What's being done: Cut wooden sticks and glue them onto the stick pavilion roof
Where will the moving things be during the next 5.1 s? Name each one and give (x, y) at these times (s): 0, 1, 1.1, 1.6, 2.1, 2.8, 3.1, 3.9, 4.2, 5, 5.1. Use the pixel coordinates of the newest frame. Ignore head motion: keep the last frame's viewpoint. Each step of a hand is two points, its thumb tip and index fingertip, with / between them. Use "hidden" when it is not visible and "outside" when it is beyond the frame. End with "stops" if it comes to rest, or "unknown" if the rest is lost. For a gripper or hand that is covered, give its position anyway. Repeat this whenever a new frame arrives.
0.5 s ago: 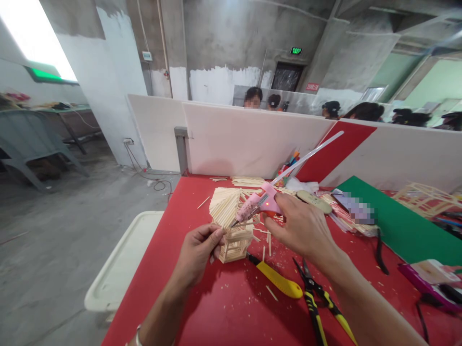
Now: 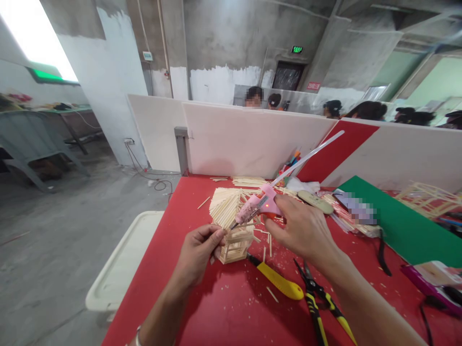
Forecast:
pink hot glue gun: (258, 204) (263, 201) (263, 201) (263, 201) (263, 202) (262, 206) (266, 203) (269, 205) stops
right hand: (270, 214)/(273, 210) (273, 213)/(279, 211) (274, 212)/(280, 211) (273, 212)/(279, 212) (273, 215)/(279, 214) (273, 218)/(275, 216) (275, 216)/(279, 214) (279, 220)/(282, 219) stops

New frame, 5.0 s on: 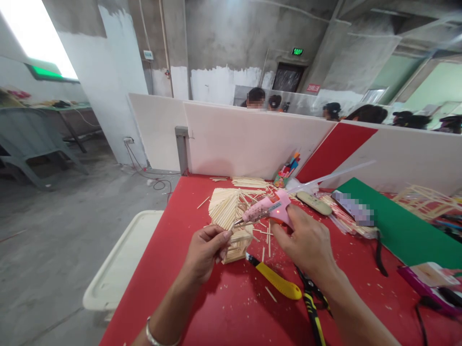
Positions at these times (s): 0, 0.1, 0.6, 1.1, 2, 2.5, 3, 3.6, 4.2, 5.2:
pink hot glue gun: (269, 207) (269, 206) (270, 213) (270, 213) (271, 215) stops
left hand: (233, 231)/(228, 242) (233, 230)/(228, 242) (231, 229)/(227, 241) (229, 228)/(227, 239) (230, 230)/(228, 240) (232, 228)/(228, 239) (234, 226)/(235, 236) (236, 225)/(234, 238) (234, 226)/(234, 237) (230, 227)/(231, 239)
right hand: (277, 219)/(282, 221) (276, 220)/(281, 220) (272, 227)/(280, 231) (269, 228)/(278, 233) (269, 228)/(279, 235) (269, 228)/(278, 233) (269, 226)/(278, 232) (269, 227)/(278, 233) (269, 228)/(277, 234) (267, 229)/(278, 238)

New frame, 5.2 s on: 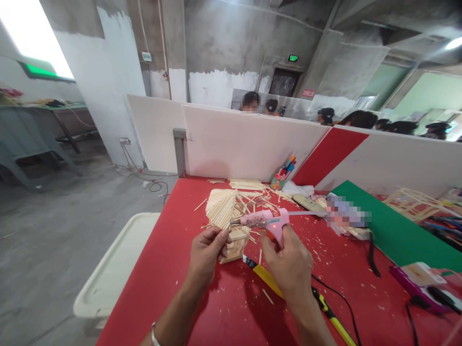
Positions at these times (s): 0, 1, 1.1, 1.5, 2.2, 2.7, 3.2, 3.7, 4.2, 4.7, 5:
pink hot glue gun: (269, 219) (269, 218) (273, 217) (270, 218) (269, 217) (271, 218) (271, 220) (269, 219) (274, 207) (247, 204) (246, 208)
right hand: (265, 231)/(275, 240) (265, 230)/(275, 238) (266, 229)/(276, 238) (264, 231)/(273, 238) (263, 229)/(272, 234) (264, 230)/(275, 238) (263, 232)/(274, 240) (262, 232)/(272, 237) (262, 221)/(267, 226) (245, 220)/(245, 216) (242, 222)/(243, 218)

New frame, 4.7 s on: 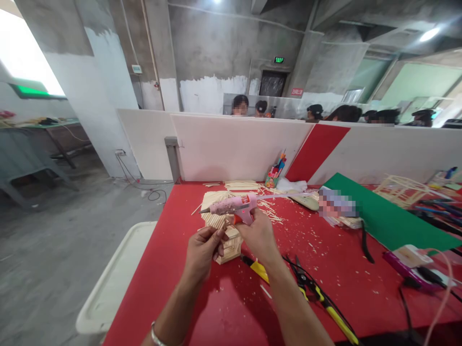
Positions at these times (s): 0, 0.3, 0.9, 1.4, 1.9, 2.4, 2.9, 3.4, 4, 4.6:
pink hot glue gun: (237, 205) (236, 208) (234, 209) (233, 209) (232, 210) (233, 209) (252, 202) (283, 213) (340, 245) (334, 256)
left hand: (224, 230)/(225, 239) (225, 229)/(225, 240) (225, 228)/(225, 239) (225, 228)/(225, 239) (225, 229)/(225, 239) (225, 230)/(226, 240) (215, 238)/(215, 237) (236, 256)/(232, 251) (290, 276)/(287, 274) (249, 262)/(251, 261)
right hand: (236, 219)/(236, 216) (233, 222)/(234, 218) (232, 221)/(233, 218) (233, 222)/(234, 220) (232, 222)/(235, 222) (232, 222)/(235, 222) (252, 218)/(250, 215) (286, 227)/(285, 221) (339, 259)/(341, 258) (280, 242)/(274, 227)

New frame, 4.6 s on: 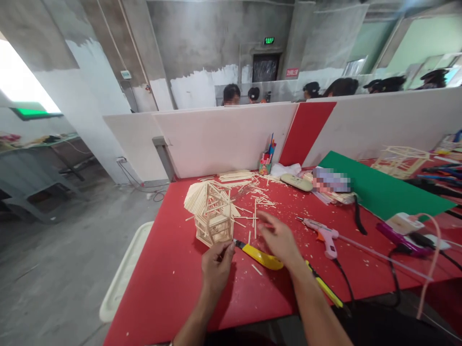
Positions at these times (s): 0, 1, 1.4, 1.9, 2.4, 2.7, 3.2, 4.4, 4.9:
long wooden stick: (255, 219) (255, 219) (255, 219) (255, 219) (255, 219) (255, 219) (255, 219) (257, 218) (267, 222)
left hand: (233, 245)/(237, 245) (204, 236)/(207, 235) (212, 240)/(213, 259) (248, 247)/(247, 261) (247, 248)/(248, 262) (247, 248)/(248, 260) (243, 247)/(251, 244) (237, 239)/(242, 238) (243, 241)/(248, 244)
right hand: (265, 224)/(260, 212) (232, 235)/(226, 221) (258, 223)/(252, 218) (264, 221)/(264, 216) (256, 214)/(253, 212) (255, 218)/(254, 220) (257, 224)/(253, 222) (253, 202)/(257, 200) (261, 205)/(261, 190)

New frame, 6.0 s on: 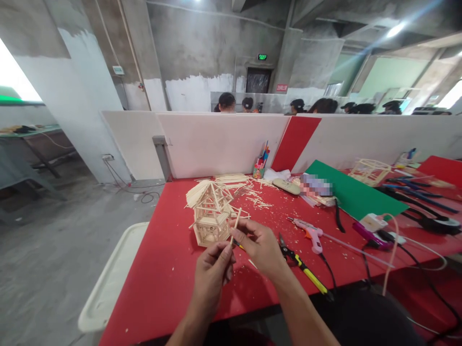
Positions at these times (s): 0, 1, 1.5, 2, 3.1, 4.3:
long wooden stick: (234, 231) (215, 204) (208, 198) (208, 199) (211, 199) (212, 193)
left hand: (232, 246)/(234, 251) (206, 219)/(209, 231) (204, 212)/(208, 216) (205, 213)/(209, 219) (209, 214)/(212, 220) (219, 216)/(222, 223)
right hand: (234, 228)/(228, 226) (220, 194)/(216, 196) (212, 186)/(209, 184) stops

